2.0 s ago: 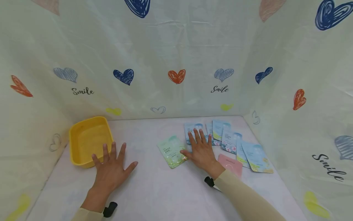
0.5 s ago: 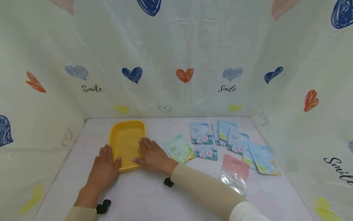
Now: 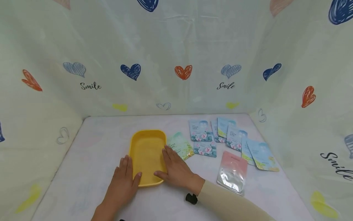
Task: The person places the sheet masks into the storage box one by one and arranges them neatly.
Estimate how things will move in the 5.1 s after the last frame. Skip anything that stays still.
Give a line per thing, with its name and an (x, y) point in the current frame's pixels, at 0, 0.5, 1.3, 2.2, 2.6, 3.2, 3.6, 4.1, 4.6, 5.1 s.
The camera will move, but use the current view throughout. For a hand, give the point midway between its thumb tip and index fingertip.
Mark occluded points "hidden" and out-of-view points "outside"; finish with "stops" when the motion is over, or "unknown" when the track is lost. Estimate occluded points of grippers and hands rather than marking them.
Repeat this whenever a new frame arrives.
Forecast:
yellow plastic storage box: (148, 157) (153, 161) (154, 159) (154, 159) (154, 159) (154, 159) (154, 159) (154, 159) (154, 159) (157, 158)
green sheet mask packet: (180, 146) (180, 146) (180, 146) (181, 149) (181, 149) (181, 152) (181, 151) (182, 146) (185, 144) (189, 141)
right hand: (157, 162) (163, 166) (176, 138) (175, 140) (178, 141) (177, 142) (179, 146) (178, 139) (184, 132) (190, 130)

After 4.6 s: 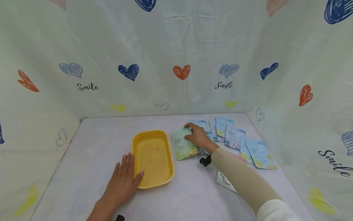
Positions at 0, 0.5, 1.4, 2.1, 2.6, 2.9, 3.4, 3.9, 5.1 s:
yellow plastic storage box: (153, 159) (156, 159) (162, 158) stops
green sheet mask packet: (184, 144) (188, 141) (177, 134) (158, 151) (158, 153) (158, 154) (160, 155) stops
right hand: (183, 132) (189, 129) (179, 121) (157, 139) (156, 142) (157, 143) (160, 145) (163, 142) (210, 141)

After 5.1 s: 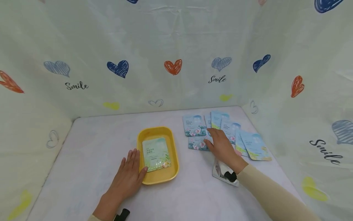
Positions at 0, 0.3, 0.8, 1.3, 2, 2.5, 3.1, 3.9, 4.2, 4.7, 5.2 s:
pink and silver sheet mask packet: (222, 169) (222, 169) (230, 166) (223, 165) (223, 163) (223, 161) (222, 148) (215, 145) (212, 140) (195, 137) (174, 140)
right hand: (205, 136) (219, 150) (220, 164) (211, 164) (222, 157) (223, 156) (224, 137) (219, 136) (217, 132) (201, 128) (178, 129)

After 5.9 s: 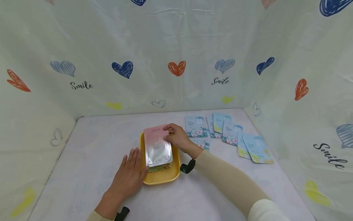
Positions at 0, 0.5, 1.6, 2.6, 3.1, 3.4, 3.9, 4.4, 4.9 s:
pink and silver sheet mask packet: (158, 145) (155, 151) (157, 154) stops
blue floral sheet mask packet: (196, 126) (196, 126) (196, 126) (196, 126) (197, 125) (198, 126) (197, 132) (197, 141) (197, 141)
right hand: (161, 134) (157, 140) (163, 138) (193, 126) (193, 131) (192, 135) (193, 141) (196, 151) (198, 134)

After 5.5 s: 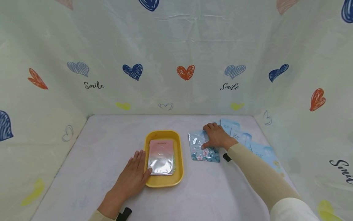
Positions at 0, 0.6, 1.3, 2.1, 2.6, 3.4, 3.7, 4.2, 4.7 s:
blue floral sheet mask packet: (200, 145) (201, 138) (201, 138) (199, 133) (187, 135) (163, 150) (161, 151) (161, 154) (161, 155)
right hand: (201, 139) (203, 128) (205, 129) (203, 123) (191, 124) (165, 137) (162, 139) (161, 143) (166, 142)

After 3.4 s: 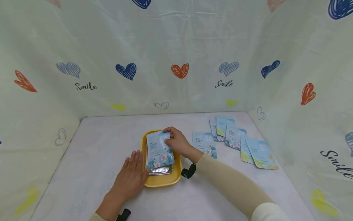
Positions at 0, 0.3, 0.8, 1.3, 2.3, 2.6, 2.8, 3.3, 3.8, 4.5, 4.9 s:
blue floral sheet mask packet: (204, 144) (204, 144) (204, 144) (204, 144) (204, 144) (204, 144) (209, 147) (200, 154) (201, 154) (201, 152) (202, 150)
right hand: (162, 137) (159, 139) (158, 143) (162, 142) (199, 136) (203, 142) (202, 147) (194, 154) (196, 143) (196, 143) (194, 136)

